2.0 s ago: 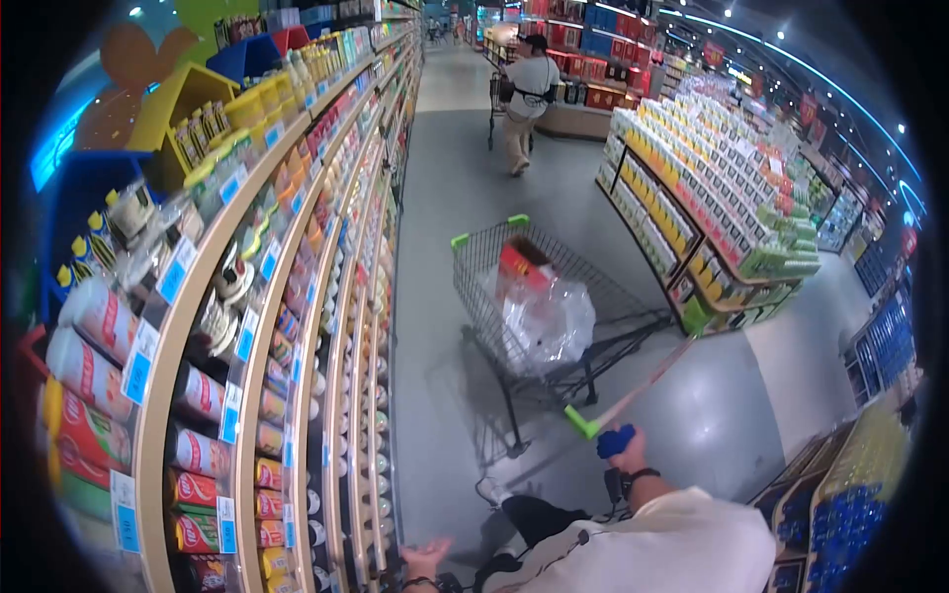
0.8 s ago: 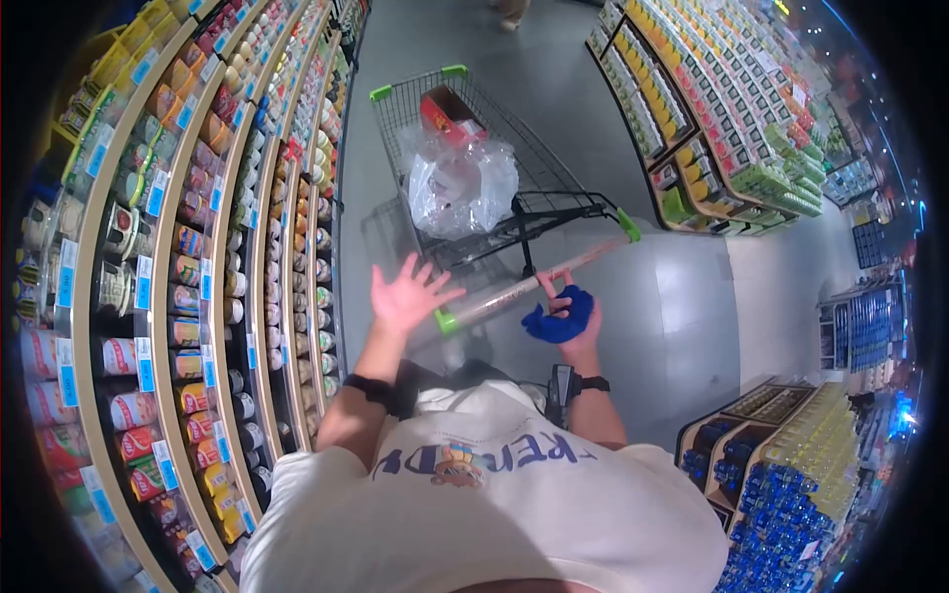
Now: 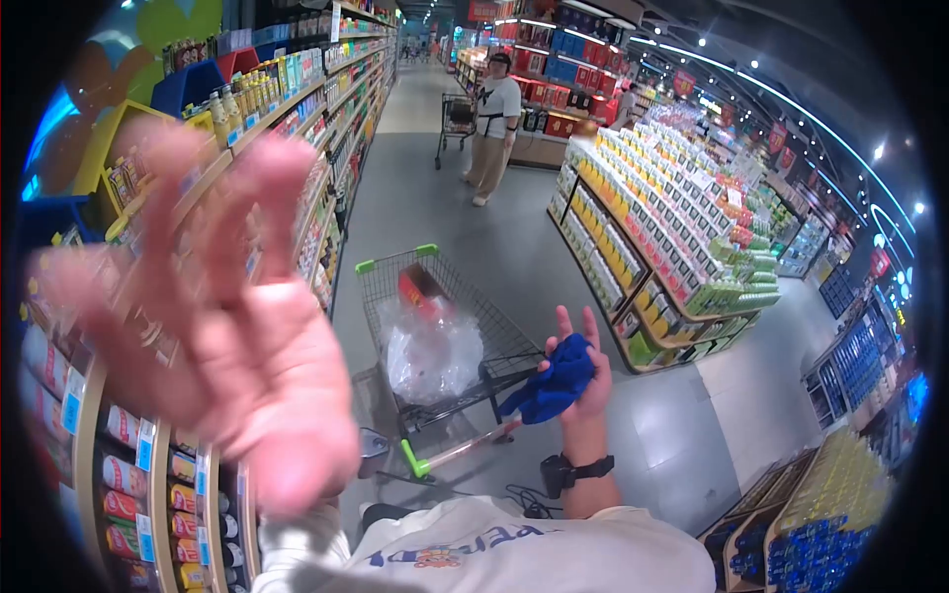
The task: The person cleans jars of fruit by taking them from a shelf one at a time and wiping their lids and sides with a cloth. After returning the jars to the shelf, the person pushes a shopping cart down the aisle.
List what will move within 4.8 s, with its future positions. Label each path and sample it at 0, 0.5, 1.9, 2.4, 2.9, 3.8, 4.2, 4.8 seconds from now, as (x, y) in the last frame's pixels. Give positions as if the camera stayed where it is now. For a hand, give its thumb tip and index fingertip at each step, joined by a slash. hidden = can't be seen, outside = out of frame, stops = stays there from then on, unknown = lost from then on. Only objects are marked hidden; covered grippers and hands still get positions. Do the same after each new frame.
blue cloth: (552, 382) (547, 389) (543, 408) (528, 405) (515, 403) (511, 403) (513, 385) (456, 438)
wire shopping cart with green corners: (439, 350) (439, 350) (439, 350) (439, 350) (439, 350) (439, 350) (439, 350) (414, 336)
right hand: (593, 350)/(587, 306) (579, 358)/(565, 308) (563, 379)/(557, 353) (540, 380)/(534, 354) (525, 376)/(520, 354) (521, 379)/(515, 357) (531, 361)/(526, 338) (477, 419)/(478, 414)

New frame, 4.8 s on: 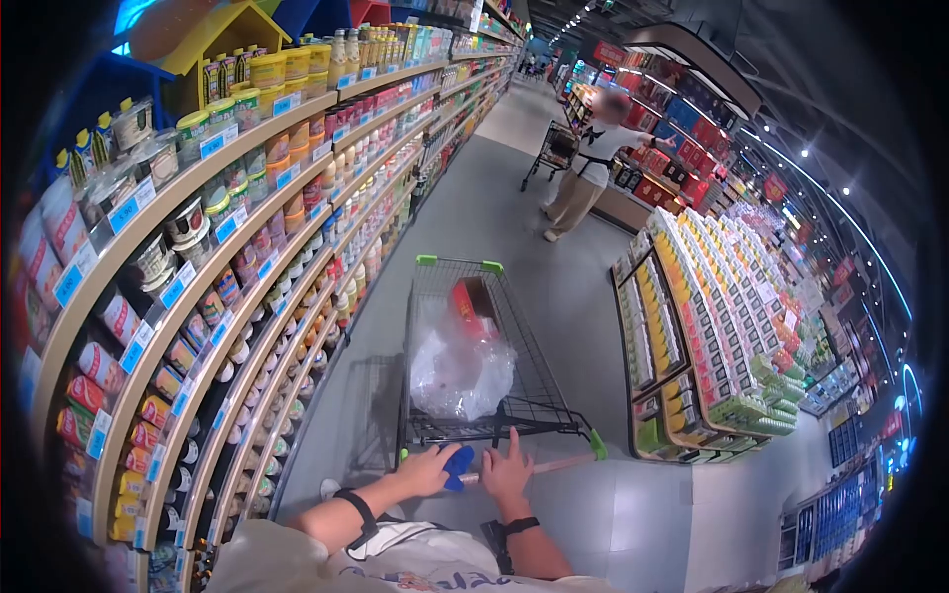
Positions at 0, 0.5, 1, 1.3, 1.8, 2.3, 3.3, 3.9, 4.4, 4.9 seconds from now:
blue cloth: (458, 467) (461, 472) (460, 470) (439, 465) (433, 403) (458, 420) (552, 498) (627, 509) (646, 512) (640, 509)
wire shopping cart with green corners: (474, 365) (473, 361) (476, 354) (475, 360) (451, 343) (531, 385) (690, 520) (752, 508) (766, 491) (759, 474)
left hand: (446, 474)/(458, 445) (449, 491)/(466, 454) (445, 486)/(466, 455) (427, 482)/(448, 447) (432, 426)/(440, 395) (445, 433)/(466, 415) (555, 505)/(551, 493) (628, 516)/(625, 508) (648, 516)/(643, 508) (641, 512)/(636, 505)
right hand: (485, 456)/(488, 451) (490, 454)/(493, 454) (506, 462)/(512, 471) (490, 473)/(496, 486) (532, 493)/(559, 488) (440, 510)/(455, 530) (511, 560)/(555, 571) (594, 569)/(604, 575) (615, 567)/(623, 569) (608, 561)/(616, 560)

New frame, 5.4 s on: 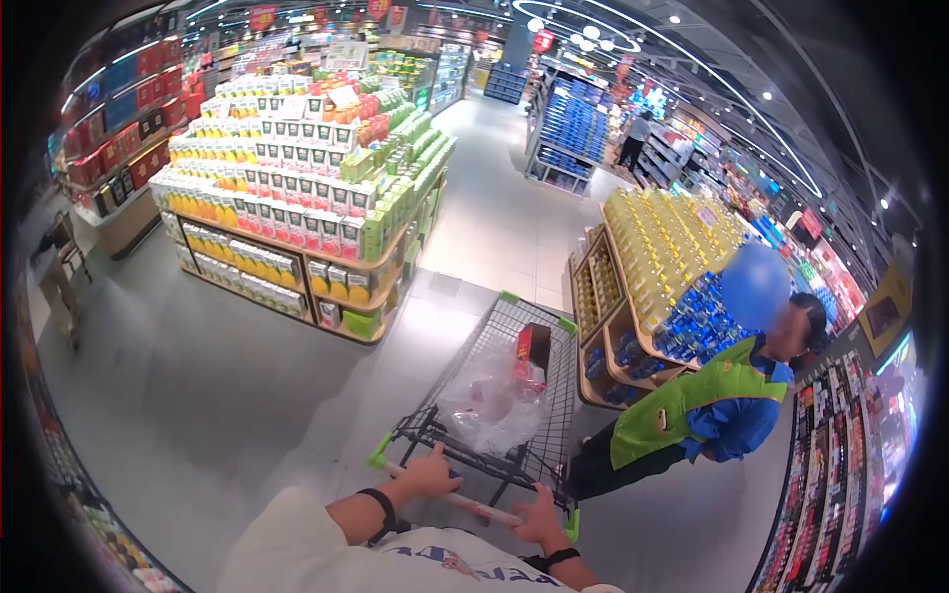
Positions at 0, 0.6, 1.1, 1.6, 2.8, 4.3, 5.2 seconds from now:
blue cloth: (451, 477) (382, 438) outside outside outside (325, 549) (500, 550)
wire shopping cart with green corners: (503, 402) (470, 422) (425, 471) (425, 471) (425, 471) (529, 469) (556, 466)
left hand: (459, 482)/(447, 473) (360, 417)/(381, 420) outside outside unknown
right hand: (510, 526)/(511, 511) (502, 470)/(502, 451) (439, 469)/(431, 440) (533, 327)/(497, 303) (520, 345)/(484, 323) (588, 534)/(580, 526) (568, 577)/(571, 558)

